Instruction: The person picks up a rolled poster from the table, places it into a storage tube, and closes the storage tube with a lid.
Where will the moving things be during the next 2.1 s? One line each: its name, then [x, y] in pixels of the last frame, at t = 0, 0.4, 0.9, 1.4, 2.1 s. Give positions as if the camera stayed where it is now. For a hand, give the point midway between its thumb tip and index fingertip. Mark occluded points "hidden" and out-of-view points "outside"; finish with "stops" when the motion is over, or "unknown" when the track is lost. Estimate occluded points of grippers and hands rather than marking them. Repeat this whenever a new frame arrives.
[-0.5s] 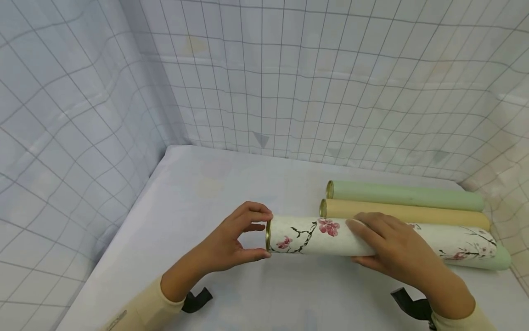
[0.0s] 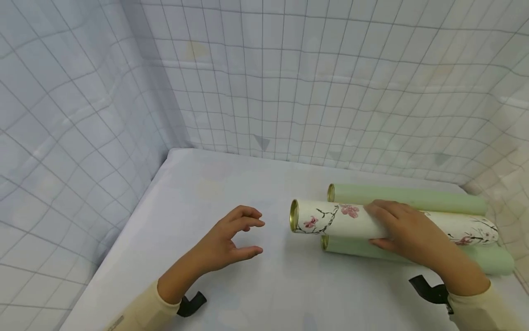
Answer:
white floral storage tube with gold lid: [395, 223] [415, 191] [415, 176] [411, 173] [401, 178]
left hand: [254, 240] [232, 247] [212, 253] [217, 246] [214, 249]
right hand: [359, 222] [379, 193] [378, 175] [374, 172] [366, 175]

